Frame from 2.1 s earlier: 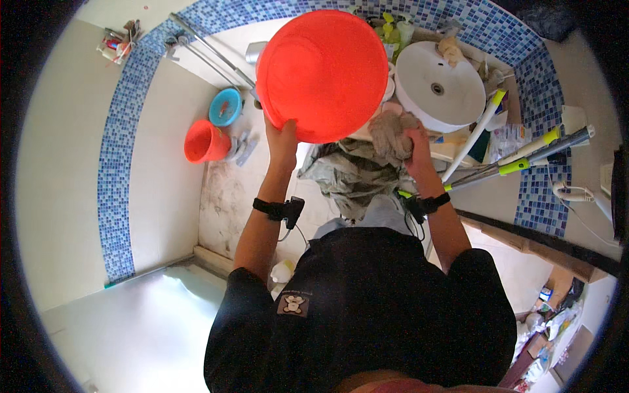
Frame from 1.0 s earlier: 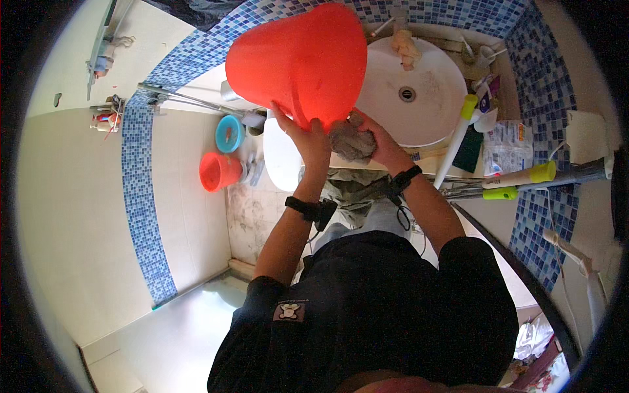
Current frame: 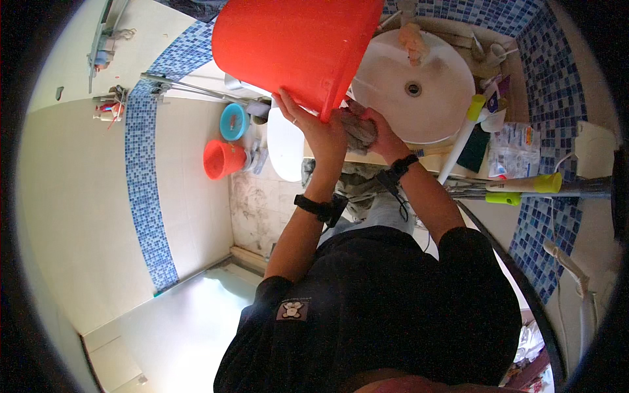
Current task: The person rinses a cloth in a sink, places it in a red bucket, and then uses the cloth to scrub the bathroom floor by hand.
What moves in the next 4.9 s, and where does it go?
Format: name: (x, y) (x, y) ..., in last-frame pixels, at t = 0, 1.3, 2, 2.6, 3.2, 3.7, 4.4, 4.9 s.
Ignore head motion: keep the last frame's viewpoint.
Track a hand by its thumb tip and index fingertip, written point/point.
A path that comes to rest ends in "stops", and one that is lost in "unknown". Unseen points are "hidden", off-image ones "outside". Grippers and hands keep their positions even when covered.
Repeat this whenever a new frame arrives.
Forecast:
smaller red plastic bucket: (298, 51) (306, 159) (305, 149) (313, 156) (294, 159) (295, 157) (298, 153) (304, 158)
grey cleaning cloth: (357, 131) hidden (292, 160) (300, 175) (310, 191) (314, 183) (320, 173) (336, 153)
left hand: (330, 113)/(280, 89) (300, 203)/(279, 179) (294, 191)/(290, 174) (290, 196)/(275, 169) (281, 199)/(267, 178) (279, 199)/(264, 174) (291, 183)/(269, 156) (280, 181)/(268, 154)
right hand: (362, 111)/(343, 99) (326, 155)/(319, 144) (280, 164)/(278, 156) (331, 146)/(330, 138) (311, 189)/(303, 185) (293, 169)/(292, 162) (319, 175)/(314, 164) (339, 168)/(328, 160)

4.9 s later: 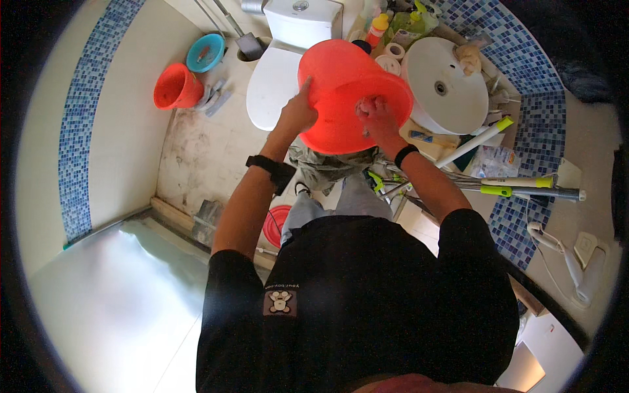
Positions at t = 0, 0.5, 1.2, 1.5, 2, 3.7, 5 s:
smaller red plastic bucket: (352, 96) (355, 96) (367, 96) (356, 93) (377, 110) (376, 118) (299, 98)
grey cleaning cloth: (369, 108) (326, 136) (334, 116) (328, 120) hidden (384, 117) (348, 99)
left hand: (309, 110)/(308, 76) (311, 97)/(292, 80) (334, 121)/(311, 111) (328, 124)/(324, 113) (331, 142)/(324, 107) (330, 127)/(336, 96) (259, 133)/(264, 116)
right hand: (364, 123)/(357, 111) (323, 154)/(326, 119) (322, 135)/(334, 102) (330, 132)/(329, 111) (332, 120)/(329, 110) (374, 133)/(369, 116) (368, 111)/(363, 104)

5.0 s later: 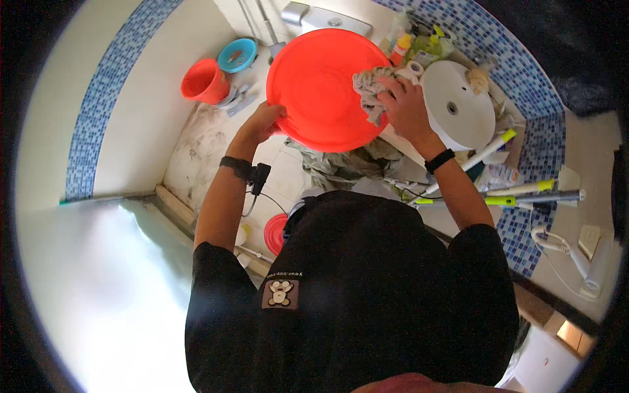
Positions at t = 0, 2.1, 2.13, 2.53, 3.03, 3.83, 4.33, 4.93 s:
smaller red plastic bucket: (329, 89) (189, 140) (186, 139) (164, 120) (175, 91) (249, 73) stops
grey cleaning cloth: (372, 92) (212, 112) (210, 109) (224, 83) (220, 76) (258, 107) (253, 117) (242, 116)
left hand: (288, 113)/(295, 101) (185, 166)/(186, 163) (181, 166)/(183, 163) (161, 148)/(161, 147) (167, 116)/(167, 117) (241, 87)/(241, 86) (237, 102)/(235, 92) (238, 113)/(235, 111)
right hand: (389, 105)/(385, 98) (219, 100)/(224, 102) (216, 98)/(220, 100) (229, 74)/(230, 76) (225, 68)/(229, 70) (260, 105)/(264, 104) (254, 115)/(257, 114) (245, 108)/(248, 110)

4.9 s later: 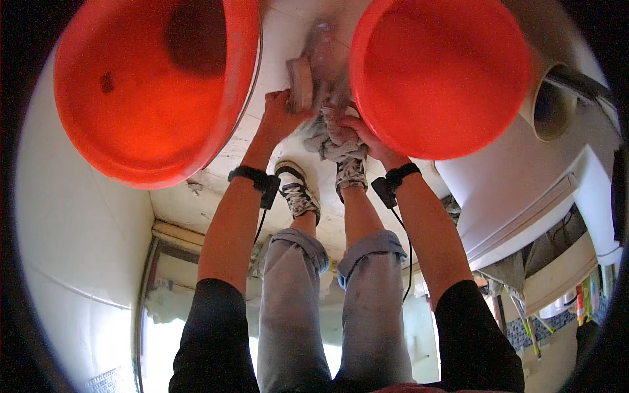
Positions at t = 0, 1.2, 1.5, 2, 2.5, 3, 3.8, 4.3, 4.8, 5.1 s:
grey cleaning cloth: (336, 140) (375, 259) (446, 287) (461, 162) (464, 164) (434, 173) (462, 227) (540, 248) stops
large red bucket with wire handle: (157, 84) (157, 84) (157, 84) (157, 84) (157, 84) (142, 64) (159, 198) (175, 316) outside outside
bunch of grey sponge mop heads: (314, 77) (322, 223) (437, 245) (480, 80) (446, 60) stops
left hand: (311, 113)/(288, 89) (327, 288)/(315, 232) (395, 328)/(418, 284) (491, 133)/(468, 87) (418, 90)/(405, 54) (154, 163)/(178, 149) (168, 247)/(168, 232) (175, 327)/(170, 314) outside outside
right hand: (343, 116)/(340, 103) (376, 265)/(386, 216) (452, 293)/(482, 241) (485, 156)/(481, 124) (488, 168)/(488, 141) (463, 179)/(457, 146) (492, 243)/(491, 221) (543, 268)/(544, 257) outside outside

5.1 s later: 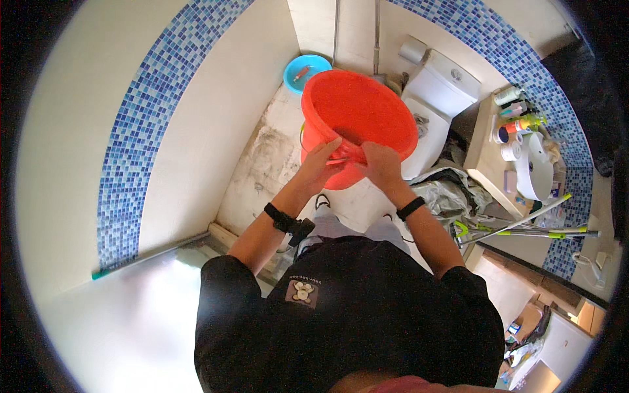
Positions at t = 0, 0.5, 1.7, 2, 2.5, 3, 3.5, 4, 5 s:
large red bucket with wire handle: (354, 126) (445, 168) (518, 194) (537, 184) (547, 175) (549, 170) (552, 166) (557, 167) (542, 159)
left hand: (337, 141)/(342, 144) (371, 197)/(356, 197) (479, 201)/(471, 191) (512, 198)/(504, 187) (543, 185)/(532, 174) (555, 177)/(541, 167) (566, 171)/(550, 157) (581, 173)/(567, 156) (534, 169)/(525, 148)
right hand: (355, 164)/(364, 150) (454, 191)/(465, 181) (546, 220)/(553, 215) (562, 216)/(566, 207) (564, 210)/(564, 202) (561, 203)/(560, 196) (561, 198)/(560, 194) (560, 199)/(558, 197) (562, 199)/(564, 196)

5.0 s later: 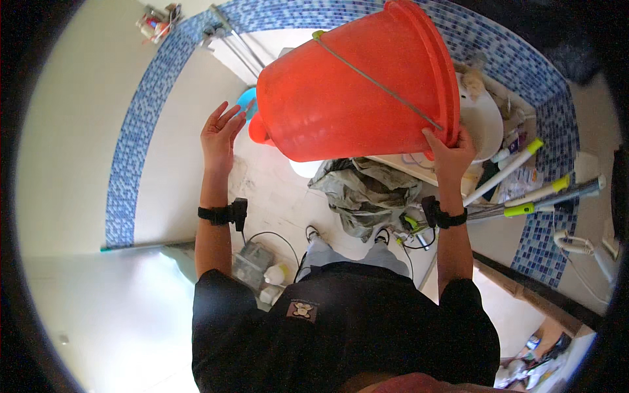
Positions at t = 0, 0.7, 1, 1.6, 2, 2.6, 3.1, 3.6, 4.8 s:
smaller red plastic bucket: (258, 130) (258, 130) (258, 130) (258, 130) (261, 128) (235, 128) (250, 120) stops
grey cleaning cloth: (308, 122) (308, 122) (308, 122) (308, 122) (308, 122) (308, 122) (308, 122) (308, 122) (251, 138)
large red bucket with wire handle: (359, 90) (170, 178) (188, 187) (228, 208) (238, 191) (228, 148) (247, 129) (245, 122) (245, 122)
bunch of grey sponge mop heads: (269, 124) (269, 124) (269, 124) (269, 124) (269, 127) (245, 120) (256, 119) stops
left hand: (236, 117)/(229, 104) (180, 203)/(195, 204) (208, 233)/(215, 232) (233, 238)/(233, 242) (239, 221)/(237, 224) (242, 168)/(240, 170) (252, 144)/(251, 143) (247, 148)/(253, 150) (228, 225)/(231, 229)
right hand: (424, 129)/(440, 125) (208, 197)/(204, 190) (212, 207)/(208, 203) (279, 138)/(290, 136) (280, 135)/(284, 131) (261, 124)/(264, 120) (267, 122)/(270, 118) (293, 126)/(298, 118) (254, 135)/(255, 131)

